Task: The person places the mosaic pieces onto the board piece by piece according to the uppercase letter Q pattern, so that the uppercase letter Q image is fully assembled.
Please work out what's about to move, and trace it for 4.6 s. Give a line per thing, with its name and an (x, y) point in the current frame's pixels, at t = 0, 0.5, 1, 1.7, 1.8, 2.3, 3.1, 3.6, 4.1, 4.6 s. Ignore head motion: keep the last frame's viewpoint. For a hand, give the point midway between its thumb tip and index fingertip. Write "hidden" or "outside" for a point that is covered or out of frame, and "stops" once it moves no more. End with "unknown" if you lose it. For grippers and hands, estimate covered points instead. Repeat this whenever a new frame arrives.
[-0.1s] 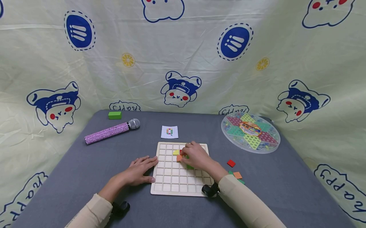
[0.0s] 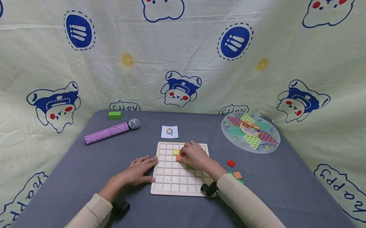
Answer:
orange square tile: (237, 175) (237, 175) (237, 175) (237, 175) (237, 175) (237, 175) (237, 175) (237, 175) (237, 174) (222, 171)
right hand: (187, 156) (184, 157) (184, 157) (205, 159) (210, 160) (232, 166) (247, 174) (244, 174) (243, 174) (230, 171)

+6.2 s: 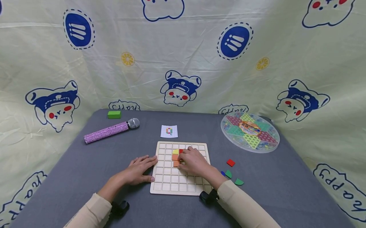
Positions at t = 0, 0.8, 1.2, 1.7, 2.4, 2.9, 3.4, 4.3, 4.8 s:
green quarter-circle tile: (239, 182) (239, 182) (239, 182) hidden hidden (238, 182) (238, 182) (229, 179) (201, 173)
right hand: (185, 163) (184, 163) (186, 163) (205, 166) (234, 178) (246, 181) (244, 180) (236, 179) (209, 174)

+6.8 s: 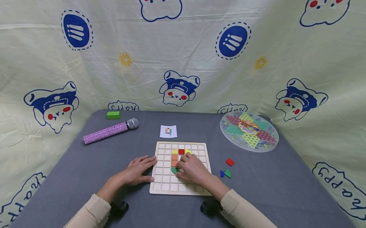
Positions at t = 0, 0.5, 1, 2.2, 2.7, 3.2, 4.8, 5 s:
red square tile: (230, 162) (230, 162) hidden (230, 162) (230, 162) (230, 162) (195, 170) (190, 170)
right hand: (183, 170) (195, 168) (217, 165) (237, 163) (237, 163) (237, 163) (202, 169) (197, 169)

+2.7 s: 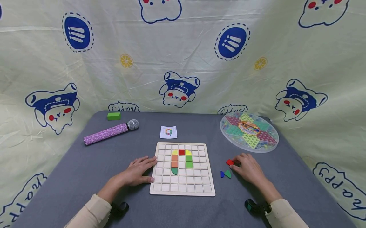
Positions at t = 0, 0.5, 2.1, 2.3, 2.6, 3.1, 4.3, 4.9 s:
red square tile: (230, 163) (230, 163) (195, 170) (190, 171) (185, 171) stops
right hand: (237, 164) (237, 163) (202, 169) (197, 170) (193, 170) (190, 170) (201, 168) (221, 170)

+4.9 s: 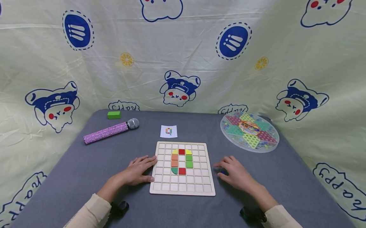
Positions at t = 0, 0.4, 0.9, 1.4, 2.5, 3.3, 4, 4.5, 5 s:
green quarter-circle tile: (228, 173) (228, 173) (228, 174) (226, 173) (212, 172) (190, 171) stops
right hand: (221, 170) (233, 171) (235, 172) (231, 171) (217, 171) (196, 169) (195, 169) (209, 169) (220, 172)

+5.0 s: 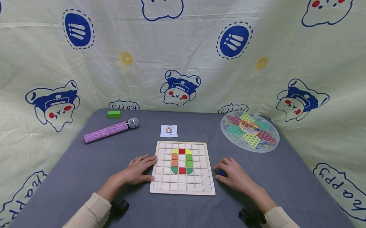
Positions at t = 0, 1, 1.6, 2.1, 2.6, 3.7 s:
small blue tile: (222, 173) (221, 178) (219, 179) (218, 179) (206, 178) (189, 178)
right hand: (220, 172) (230, 179) (226, 179) (224, 178) (212, 177) (195, 177)

